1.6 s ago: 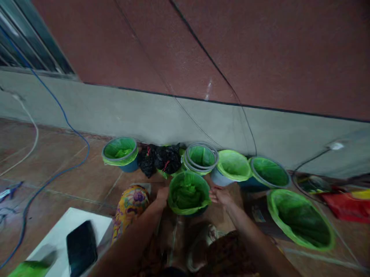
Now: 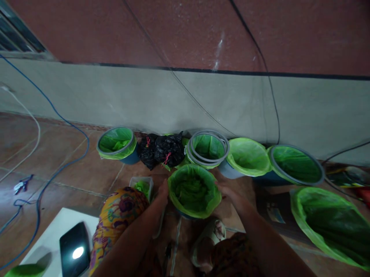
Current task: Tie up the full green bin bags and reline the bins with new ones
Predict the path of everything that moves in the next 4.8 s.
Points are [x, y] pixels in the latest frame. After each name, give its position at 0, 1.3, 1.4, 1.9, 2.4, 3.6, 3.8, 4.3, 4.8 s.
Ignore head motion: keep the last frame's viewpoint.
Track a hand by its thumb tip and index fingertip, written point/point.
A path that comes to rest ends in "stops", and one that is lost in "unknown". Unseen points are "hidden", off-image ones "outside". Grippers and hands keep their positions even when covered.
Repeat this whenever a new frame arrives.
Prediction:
filled green drawstring bin bag: hidden [193, 187] [193, 187] [193, 190] [194, 190] [195, 193] [197, 193] [196, 191] [199, 194]

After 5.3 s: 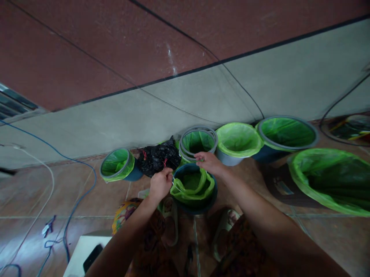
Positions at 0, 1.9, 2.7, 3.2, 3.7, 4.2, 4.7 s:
filled green drawstring bin bag: [194, 187] [187, 184] [188, 184] [189, 186] [189, 185] [189, 188] [188, 188]
left hand: [170, 176]/[173, 172] [177, 159]/[180, 161] [184, 161]/[188, 164] [191, 168]/[193, 174] [186, 166]/[187, 169] [191, 171]/[194, 174] [194, 173]/[196, 178]

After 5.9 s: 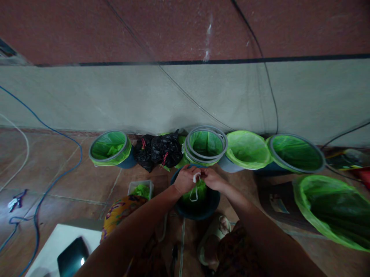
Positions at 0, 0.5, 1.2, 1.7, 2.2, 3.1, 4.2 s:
left hand: [197, 177]/[199, 176] [196, 173]/[197, 174] [197, 176]/[195, 178] [194, 174]/[192, 177] [195, 170]/[189, 180] [204, 180]/[201, 182] [198, 170]/[196, 171]
right hand: [198, 177]/[193, 178] [201, 173]/[199, 174] [201, 173]/[198, 169] [204, 175]/[205, 178] [208, 174]/[210, 178] [201, 166]/[200, 167] [198, 170]/[198, 173]

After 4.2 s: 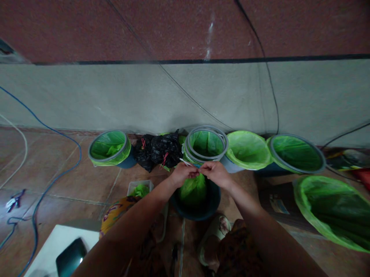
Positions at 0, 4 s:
filled green drawstring bin bag: [194, 189] [150, 133]
left hand: [199, 170]/[197, 171] [148, 145]/[138, 140]

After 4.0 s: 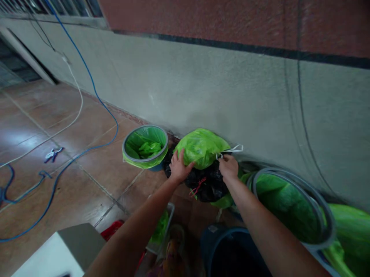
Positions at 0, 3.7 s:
left hand: [193, 164]/[182, 150] [143, 208]/[141, 205]

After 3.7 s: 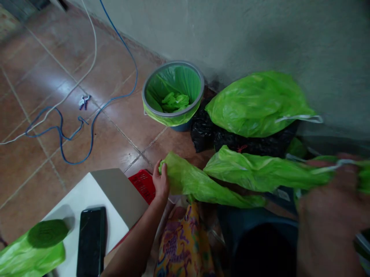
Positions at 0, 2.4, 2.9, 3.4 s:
crumpled green plastic bag: [199, 183] [177, 170] [176, 188] hidden
left hand: [165, 166]/[162, 161] [185, 182]/[180, 175] [200, 184]/[196, 176] unknown

